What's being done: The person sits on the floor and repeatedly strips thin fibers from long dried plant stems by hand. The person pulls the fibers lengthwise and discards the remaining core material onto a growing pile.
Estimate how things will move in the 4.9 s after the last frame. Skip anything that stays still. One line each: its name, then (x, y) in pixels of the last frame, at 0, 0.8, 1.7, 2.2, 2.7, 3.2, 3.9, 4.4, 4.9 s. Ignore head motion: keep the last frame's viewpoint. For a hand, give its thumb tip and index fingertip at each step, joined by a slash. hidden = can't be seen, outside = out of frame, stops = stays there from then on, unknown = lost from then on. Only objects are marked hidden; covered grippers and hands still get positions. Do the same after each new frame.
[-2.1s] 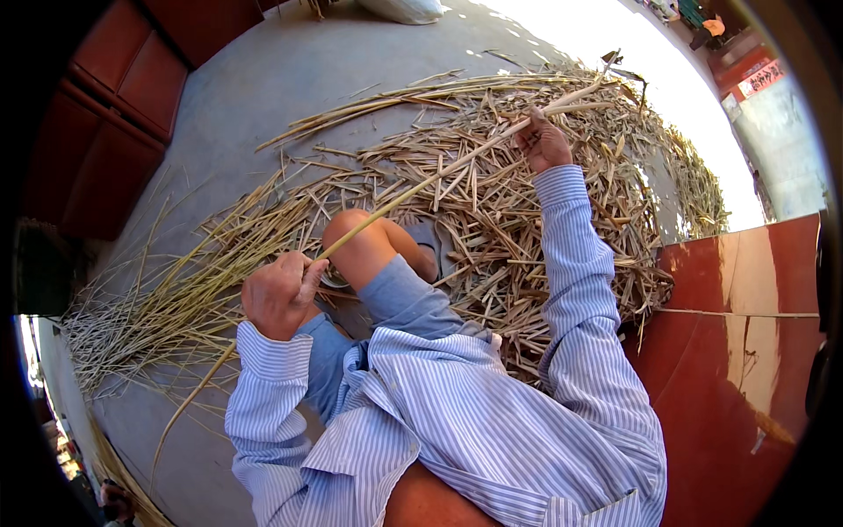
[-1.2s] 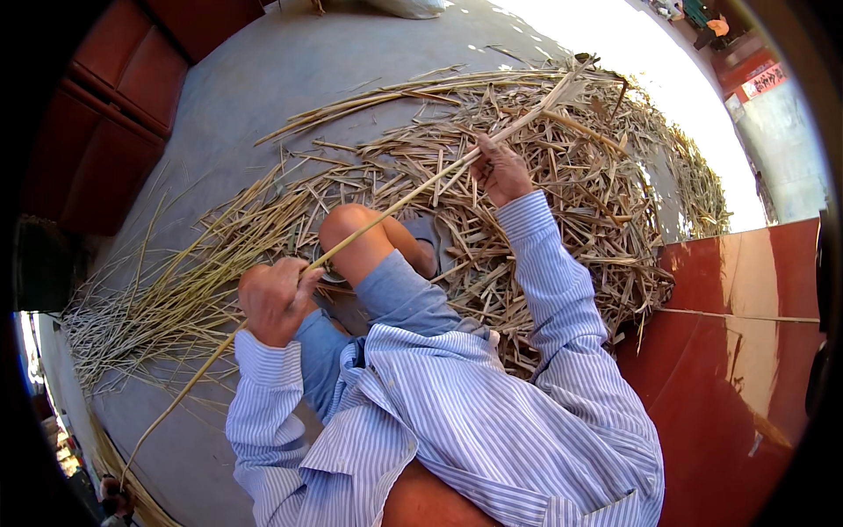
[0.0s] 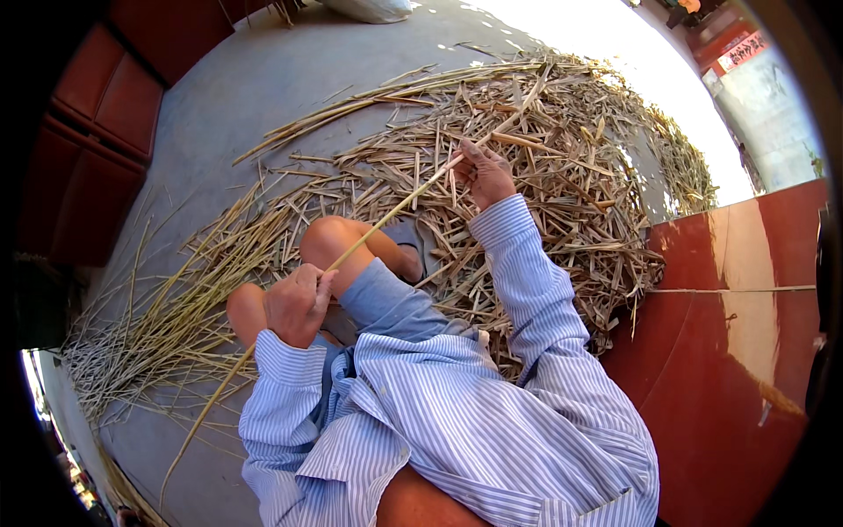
thin yellow-green plant stalk: (395, 211) (385, 193) (400, 217) (384, 207) (389, 208) (388, 211) (391, 220) (389, 209) (395, 218)
left hand: (332, 277)/(319, 284) (320, 270)/(307, 276) (321, 295)/(308, 302) (343, 249)/(329, 252) (342, 256)/(327, 259) (315, 279)/(300, 281) (309, 294)/(294, 296) (279, 301)/(266, 307) (257, 330)/(246, 333)
right hand: (473, 139)/(468, 147) (540, 142)/(529, 141) (522, 124)/(508, 126) (454, 153)/(440, 151) (460, 152)/(450, 150) (551, 136)/(538, 138) (501, 146)/(491, 153) (560, 133)/(548, 129) (587, 130)/(579, 139)

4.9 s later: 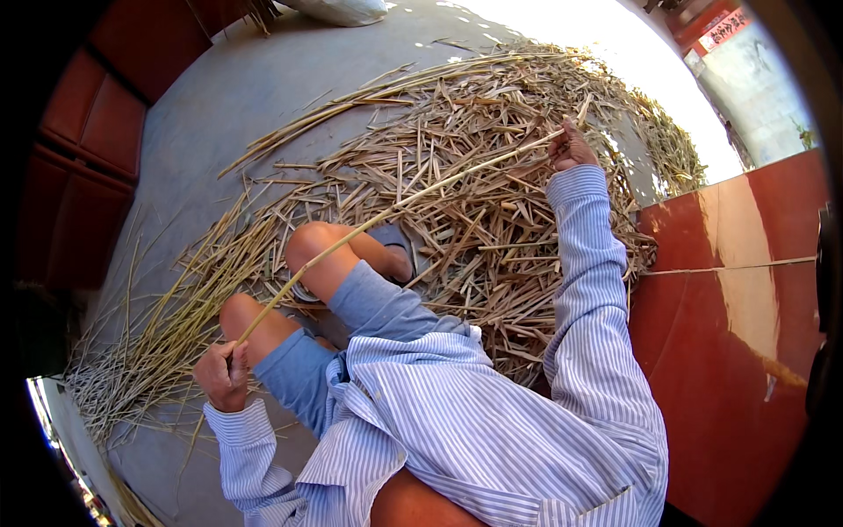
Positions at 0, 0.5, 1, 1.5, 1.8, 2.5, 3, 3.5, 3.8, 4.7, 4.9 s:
thin yellow-green plant stalk: (374, 220) (377, 222) (391, 236) (404, 228) (405, 230) (389, 240) (405, 249) (396, 242) (403, 257) (327, 236) (333, 227)
left hand: (248, 341)/(238, 345) (243, 344)/(233, 348) (238, 363)/(230, 372) (241, 363)/(232, 373) (242, 365)/(233, 374) (231, 379)/(222, 388) (224, 382)/(216, 392) (227, 379)/(216, 392) (229, 386)/(218, 397) (233, 342)/(224, 353) (243, 328)/(233, 338)
right hand: (564, 116)/(556, 126) (546, 122)/(538, 129) (614, 137)/(589, 136) (565, 130)/(558, 137) (561, 129)/(556, 136) (560, 129)/(553, 140) (619, 145)/(601, 146) (576, 127)/(567, 133) (593, 126)/(588, 137) (488, 163)/(472, 146) (396, 194)/(383, 180)

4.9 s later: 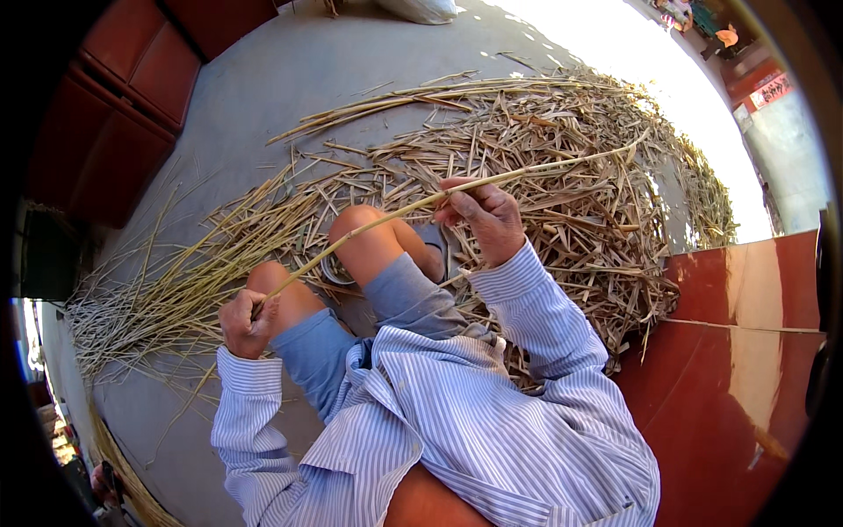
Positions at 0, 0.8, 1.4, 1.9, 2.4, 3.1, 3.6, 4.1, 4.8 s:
thin yellow-green plant stalk: (390, 215) (407, 220) (221, 174) (185, 251) hidden hidden hidden hidden hidden
thick tan plant stalk: hidden hidden hidden hidden hidden (377, 84) (377, 84) (333, 90) outside
left hand: (273, 296)/(260, 304) (235, 323)/(221, 333) (147, 234)/(127, 246) (238, 234)/(230, 226) (226, 242)/(225, 244) (234, 246)/(236, 231) (265, 217)/(267, 204) (297, 192)/(297, 177) (317, 151)/(289, 156)
right hand: (459, 196)/(447, 180) (599, 160)/(594, 162) (550, 177)/(543, 179) (256, 165)/(257, 170) (325, 142)/(328, 144) (265, 194)/(263, 192) (353, 131)/(357, 135) (349, 98)/(346, 102) (369, 112)/(359, 119)

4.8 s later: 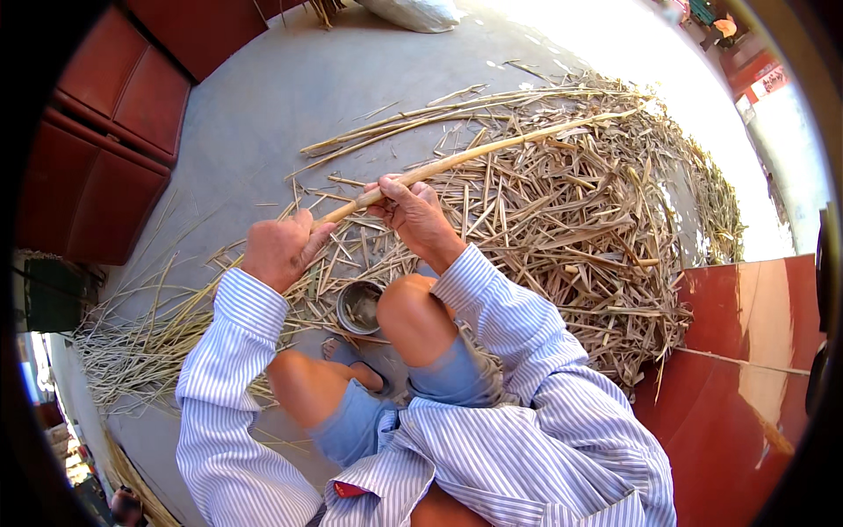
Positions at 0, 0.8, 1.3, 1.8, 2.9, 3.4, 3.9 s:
thick tan plant stalk: (458, 158) (620, 355) (647, 451) (635, 445) (655, 478) (633, 445) outside
left hand: (333, 229)/(300, 233) (310, 343)/(279, 353) (248, 376)/(227, 387) (276, 388)/(251, 404) (297, 381)/(264, 393) (234, 459)/(209, 460) (214, 514)/(196, 514)
right hand: (390, 176)/(378, 183) (532, 175)/(521, 174) (540, 186)/(531, 181) (514, 185)/(503, 186) (536, 196)/(525, 200) (612, 191)/(589, 172) (592, 174)/(583, 172)

